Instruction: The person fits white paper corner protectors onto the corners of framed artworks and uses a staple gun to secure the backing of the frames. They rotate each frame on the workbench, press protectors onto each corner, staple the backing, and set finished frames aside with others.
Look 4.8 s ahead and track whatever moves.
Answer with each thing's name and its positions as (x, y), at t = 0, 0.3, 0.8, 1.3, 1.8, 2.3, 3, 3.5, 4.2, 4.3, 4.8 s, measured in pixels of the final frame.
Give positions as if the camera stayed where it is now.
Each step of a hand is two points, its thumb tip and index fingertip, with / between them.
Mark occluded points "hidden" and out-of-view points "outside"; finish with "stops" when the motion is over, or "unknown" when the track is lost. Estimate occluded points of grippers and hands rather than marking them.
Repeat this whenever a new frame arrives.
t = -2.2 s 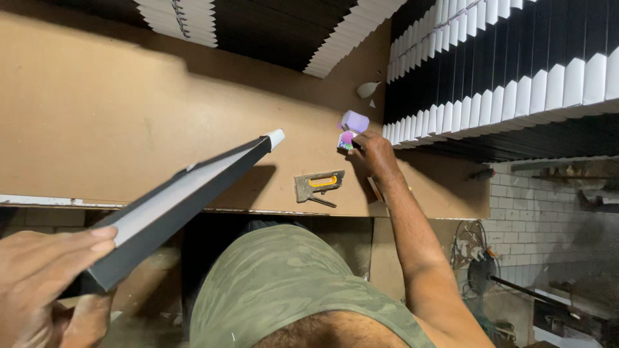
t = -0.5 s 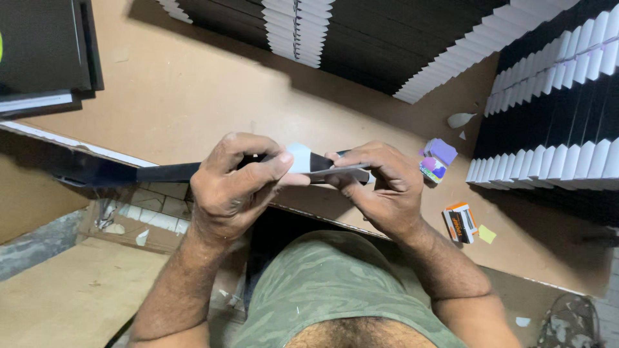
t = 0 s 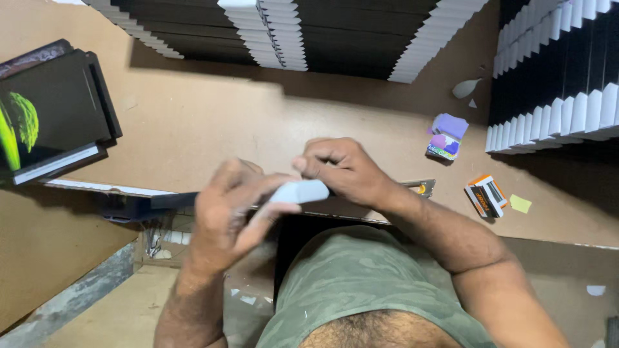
framed gold and grey abstract artwork: (227, 200) (220, 171) (244, 158) (242, 163) (240, 165) (248, 155) (245, 184) (231, 189) (271, 195) (280, 192) (318, 147)
metal and yellow staple gun: (418, 189) (397, 195) (400, 200) (366, 187) (355, 185) (404, 184) (404, 184) (404, 184) (404, 184) (404, 184) (396, 188)
white paper corner protector: (300, 191) (276, 167) (320, 175) (310, 178) (312, 179) (326, 180) (343, 158) hidden hidden hidden (329, 105)
white paper corner protector: hidden hidden hidden hidden hidden (433, 142) (416, 92) (316, 157) (350, 197) (343, 197) (348, 174)
left hand: (286, 198)/(284, 172) (276, 189)/(262, 170) (332, 175)/(326, 171) (327, 182)/(319, 174) (329, 183)/(320, 175) (261, 225)/(262, 221) (289, 173)/(274, 146) (302, 171)/(261, 158) (334, 211)/(340, 177) (327, 201)/(337, 172) (359, 176)/(354, 169)
right hand: (304, 166)/(314, 180) (380, 189)/(388, 167) (380, 206)/(377, 180) (326, 193)/(344, 186) (308, 191)/(332, 189) (420, 150)/(433, 129) (429, 126)/(425, 126) (357, 154)/(354, 141) (334, 181)/(338, 196) (345, 167)/(349, 183) (409, 209)/(415, 183)

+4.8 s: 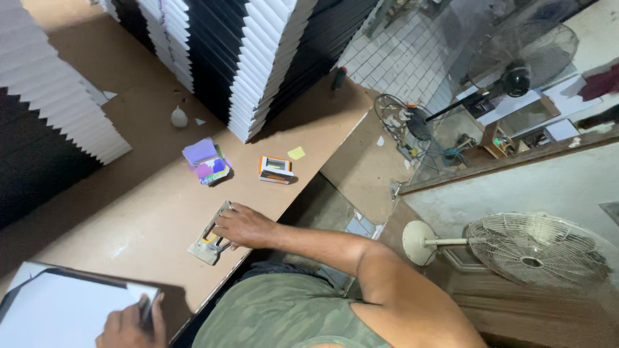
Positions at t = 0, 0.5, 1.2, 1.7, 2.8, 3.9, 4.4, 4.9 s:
framed gold and grey abstract artwork: (73, 317) outside outside outside hidden hidden hidden outside
metal and yellow staple gun: (213, 237) (191, 255) (176, 273) (183, 255) stops
white paper corner protector: (27, 274) outside outside hidden outside outside outside outside
white paper corner protector: (143, 294) (116, 312) (108, 328) outside hidden outside hidden hidden
left hand: (157, 282)/(143, 284) (134, 299)/(117, 305) (124, 339)/(87, 333) outside unknown
right hand: (229, 251)/(208, 231) (163, 292)/(178, 270) (144, 319)/(165, 286) outside outside outside outside outside

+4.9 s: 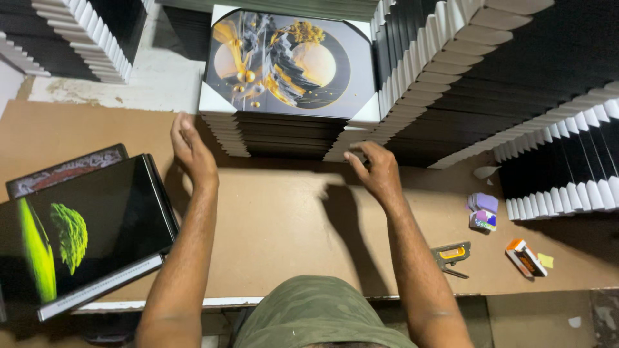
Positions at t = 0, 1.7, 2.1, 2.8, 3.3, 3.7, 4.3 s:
framed green tree artwork: (82, 232) hidden (334, 272) (387, 266) (386, 265) (381, 268) (322, 242)
metal and yellow staple gun: (451, 256) (451, 256) (451, 256) (451, 256) (451, 256) (451, 256) (439, 260)
white paper corner protector: hidden hidden (493, 219) (473, 236) (470, 241) (469, 265) (396, 256)
right hand: (346, 155)/(352, 148) (495, 233)/(508, 216) (495, 224)/(493, 215) (487, 233)/(492, 223) (483, 248)/(484, 234) (447, 239)/(445, 249) (439, 274)/(443, 253)

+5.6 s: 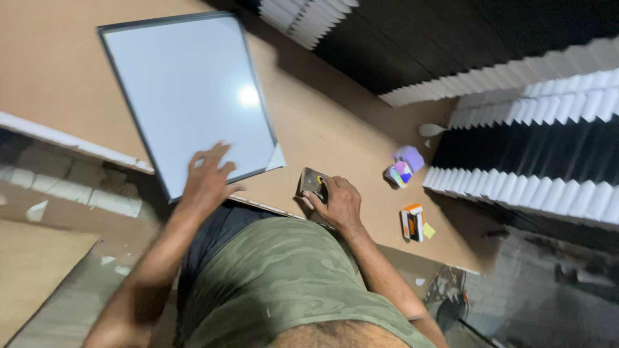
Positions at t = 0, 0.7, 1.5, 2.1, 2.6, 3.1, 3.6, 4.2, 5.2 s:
framed green tree artwork: (189, 102) (199, 184) (222, 164) (211, 169) (221, 167) (254, 185) (225, 129) (189, 128) (184, 128)
metal and yellow staple gun: (314, 186) (337, 197) (337, 197) (337, 197) (337, 197) (337, 197) (335, 194) (304, 183) (335, 198)
white paper corner protector: (277, 158) (340, 169) (377, 206) hidden hidden hidden (303, 60) (266, 66) (264, 66)
white paper corner protector: hidden (408, 174) (437, 127) (343, 158) (334, 163) (326, 191) (305, 164) (289, 164) (283, 166)
left hand: (251, 185)/(240, 160) (172, 223)/(172, 198) (305, 168)/(316, 128) (325, 175)/(322, 122) (316, 187)/(322, 165) (315, 206)/(328, 168) (301, 180)/(299, 165) (301, 174)/(299, 161) (134, 191)/(139, 185)
right hand: (305, 186)/(323, 179) (406, 171)/(411, 167) (458, 157)/(458, 154) (372, 171)/(382, 157) (361, 186)/(368, 171) (319, 161)/(313, 180) (329, 210)/(343, 188) (294, 185)/(310, 187) (386, 175)/(417, 165)

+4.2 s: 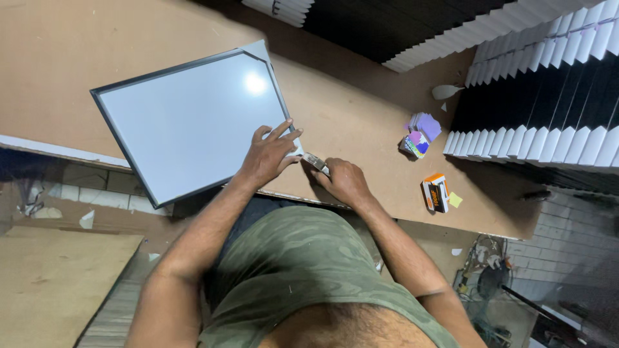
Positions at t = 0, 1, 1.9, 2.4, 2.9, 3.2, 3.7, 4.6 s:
framed green tree artwork: (193, 126) (192, 126) (169, 202) (171, 212) (180, 221) (243, 174) (252, 119) (182, 120)
metal and yellow staple gun: (317, 164) (352, 176) (352, 176) (352, 176) (352, 176) (352, 176) (349, 181) (291, 170)
white paper corner protector: (257, 50) (259, 51) hidden hidden hidden hidden hidden (89, 81)
white paper corner protector: hidden (423, 142) (364, 137) (289, 175) (283, 224) (196, 163) (288, 165) (270, 154)
left hand: (310, 156)/(306, 143) (157, 193)/(161, 187) (277, 195)/(241, 135) (275, 200)/(240, 189) (276, 248)/(274, 209) (243, 144)/(249, 106) (305, 166)/(302, 156) (290, 163)/(284, 151)
right hand: (305, 168)/(322, 168) (399, 145)/(430, 130) (376, 159)/(389, 147) (325, 172)/(327, 163) (272, 195)/(268, 209) (337, 153)/(343, 153) (355, 202)/(360, 185) (270, 171)/(293, 167)

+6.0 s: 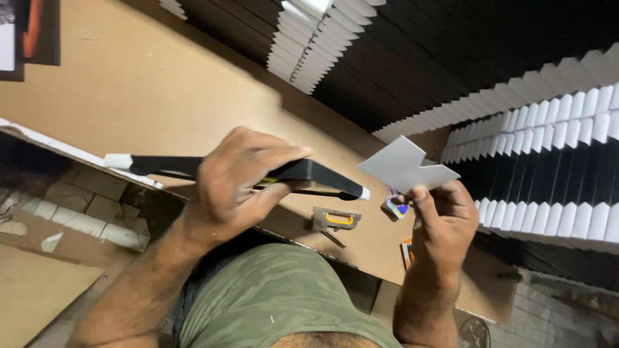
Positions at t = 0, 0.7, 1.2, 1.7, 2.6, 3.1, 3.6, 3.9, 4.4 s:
framed green tree artwork: (242, 174) (233, 173) (248, 186) (223, 161) (214, 151) (212, 157) (214, 228) (208, 152) outside
metal and yellow staple gun: (336, 221) (336, 221) (336, 221) (334, 226) (301, 206) (343, 219) (357, 223) stops
white paper corner protector: (118, 160) (119, 153) (155, 150) (133, 200) (156, 207) (144, 210) (71, 231) (20, 65) outside
white paper corner protector: hidden hidden hidden (165, 108) (146, 109) (139, 108) (102, 175) (74, 226) outside
white paper corner protector: (365, 192) hidden hidden (294, 121) (278, 108) (278, 113) (288, 174) (295, 218) (253, 80)
white paper corner protector: (406, 168) (318, 171) (326, 215) (301, 196) (289, 187) (283, 198) (303, 210) (345, 112) outside
left hand: (289, 187)/(300, 150) (304, 195)/(310, 174) (314, 228)/(337, 193) (304, 208)/(303, 195) (302, 199)/(301, 187) (251, 206)/(248, 196) (230, 229)/(223, 209) (52, 188)/outside outside
right hand: (418, 190)/(419, 186) (349, 198)/(356, 180) (321, 191)/(318, 205) (325, 243)/(335, 217) (283, 197)/(298, 203) (323, 224)/(345, 212) (288, 224)/(293, 207) (293, 177)/(295, 156) (227, 97)/(246, 91)

